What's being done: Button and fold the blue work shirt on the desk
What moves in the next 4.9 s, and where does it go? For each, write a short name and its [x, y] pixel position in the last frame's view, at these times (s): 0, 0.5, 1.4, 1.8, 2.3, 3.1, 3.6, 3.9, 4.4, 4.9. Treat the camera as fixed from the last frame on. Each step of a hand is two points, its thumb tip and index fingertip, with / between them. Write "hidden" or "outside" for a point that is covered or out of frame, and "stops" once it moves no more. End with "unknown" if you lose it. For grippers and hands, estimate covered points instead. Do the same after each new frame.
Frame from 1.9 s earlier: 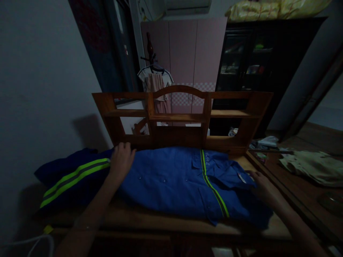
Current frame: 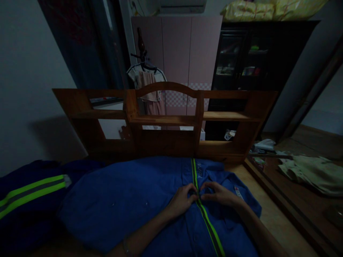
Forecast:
left hand: [198, 197]/[198, 193] [198, 193]/[195, 187] [195, 191]/[193, 186] [194, 190]/[193, 186] [194, 190]/[193, 186] [194, 191]/[194, 184] [194, 191]/[194, 184] [194, 189]/[194, 185] [198, 198]/[197, 191] [197, 199]/[197, 193]
right hand: [202, 197]/[200, 192] [200, 190]/[199, 186] [199, 189]/[198, 186] [198, 190]/[198, 183] [198, 188]/[199, 183] [197, 190]/[197, 184] [197, 191]/[198, 185] [198, 188]/[198, 185] [201, 199]/[199, 192] [198, 197]/[199, 193]

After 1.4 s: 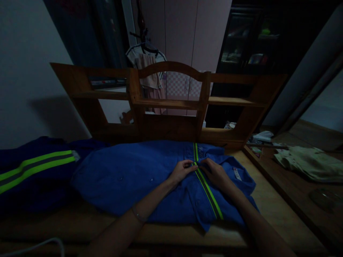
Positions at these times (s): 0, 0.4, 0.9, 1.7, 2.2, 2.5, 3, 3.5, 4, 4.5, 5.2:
left hand: [198, 167]/[196, 164] [198, 167]/[196, 164] [198, 167]/[196, 164] [197, 167]/[197, 162] [198, 168]/[197, 162] [198, 166]/[197, 163] [201, 174]/[199, 168] [201, 174]/[200, 170] [202, 176]/[200, 171] [201, 179]/[200, 174] [200, 172]/[198, 169]
right hand: [202, 167]/[201, 164] [201, 167]/[201, 162] [201, 165]/[201, 162] [201, 166]/[200, 162] [200, 167]/[201, 163] [202, 165]/[201, 163] [204, 174]/[202, 169] [202, 172]/[201, 170] [203, 174]/[201, 169] [204, 178]/[202, 175] [201, 170]/[200, 167]

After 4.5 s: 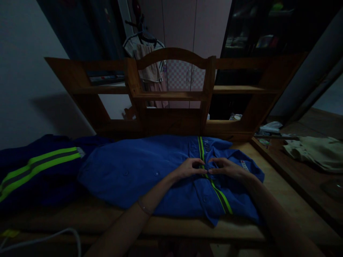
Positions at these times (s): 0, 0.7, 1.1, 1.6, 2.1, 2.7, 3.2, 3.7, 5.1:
blue work shirt with reflective stripe: [174, 172] [175, 174] [175, 173] [175, 174] [175, 174] [177, 171] [182, 168] [179, 168] [182, 170]
left hand: [207, 173]/[206, 168] [206, 166]/[203, 163] [203, 162]/[201, 159] [202, 161]/[200, 157] [206, 164]/[204, 161] [200, 162]/[197, 157] [196, 162]/[195, 159] [192, 157]/[187, 157] [196, 166]/[195, 160]
right hand: [210, 172]/[209, 168] [207, 164]/[206, 161] [208, 160]/[206, 158] [208, 161]/[206, 157] [208, 162]/[206, 159] [218, 153]/[217, 150] [216, 155]/[214, 144] [196, 159]/[197, 155] [199, 164]/[197, 162]

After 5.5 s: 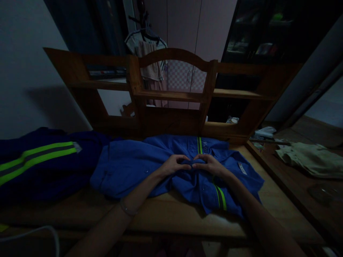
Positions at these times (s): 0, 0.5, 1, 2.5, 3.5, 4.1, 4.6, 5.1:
blue work shirt with reflective stripe: [180, 170] [180, 170] [180, 170] [180, 169] [183, 165] [186, 167] stops
left hand: [191, 168]/[192, 163] [190, 169]/[191, 164] [192, 168]/[191, 164] [191, 162]/[190, 159] [188, 161]/[186, 155] [185, 159]/[185, 158] [191, 161]/[190, 156] [190, 162]/[191, 160]
right hand: [194, 166]/[193, 164] [194, 167]/[193, 164] [194, 166]/[193, 164] [194, 164]/[194, 161] [211, 151]/[212, 148] [196, 161]/[191, 152] [194, 160]/[196, 157] [193, 164]/[193, 160]

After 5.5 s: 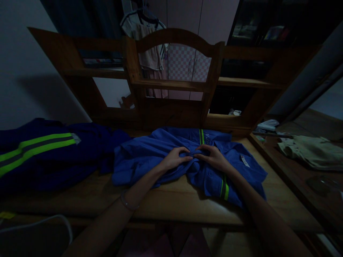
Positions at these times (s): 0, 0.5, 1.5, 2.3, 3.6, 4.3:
blue work shirt with reflective stripe: [190, 161] [190, 160] [190, 161] [190, 160] [198, 157] [198, 157]
left hand: [193, 158]/[192, 154] [192, 155]/[192, 152] [194, 155]/[192, 150] [191, 154]/[192, 150] [190, 151]/[184, 149] [191, 150]/[190, 148]
right hand: [196, 155]/[196, 151] [196, 157]/[197, 154] [198, 153]/[198, 157] [197, 156]/[194, 153] [214, 144]/[215, 142] [195, 152]/[196, 145]

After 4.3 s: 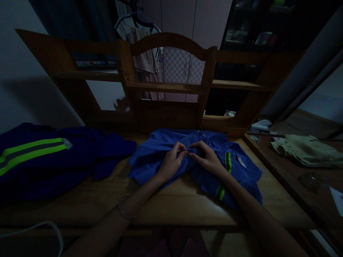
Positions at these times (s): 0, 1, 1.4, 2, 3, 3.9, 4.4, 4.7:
right hand: [191, 154]/[192, 147] [194, 154]/[195, 152] [194, 154]/[194, 152] [194, 154]/[195, 152] [196, 152]/[195, 149] [189, 163]/[189, 150] [192, 157]/[193, 154] [192, 154]/[193, 152]

